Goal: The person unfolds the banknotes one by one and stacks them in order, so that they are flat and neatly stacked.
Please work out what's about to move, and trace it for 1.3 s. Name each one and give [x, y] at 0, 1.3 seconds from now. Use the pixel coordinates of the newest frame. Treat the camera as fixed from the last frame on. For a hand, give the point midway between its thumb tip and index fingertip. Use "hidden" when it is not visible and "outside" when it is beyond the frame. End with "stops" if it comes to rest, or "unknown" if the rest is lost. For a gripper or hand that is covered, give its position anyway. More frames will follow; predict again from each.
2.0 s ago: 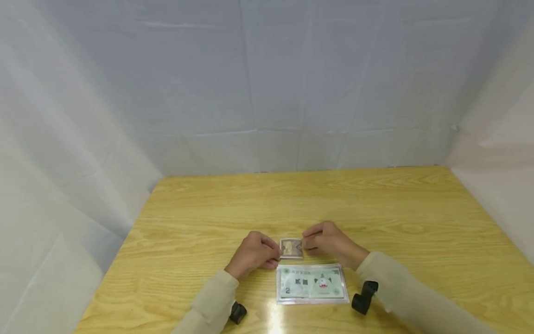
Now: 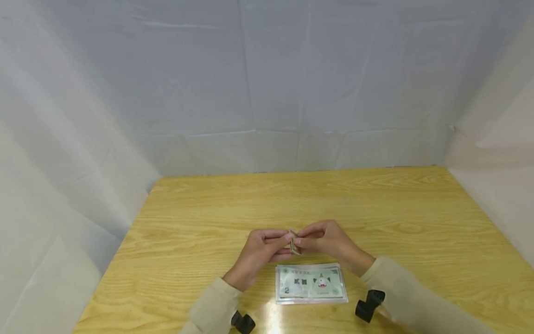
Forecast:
brown banknote: [294, 243] [310, 268]
left hand: [284, 232] [282, 259]
right hand: [288, 237] [316, 260]

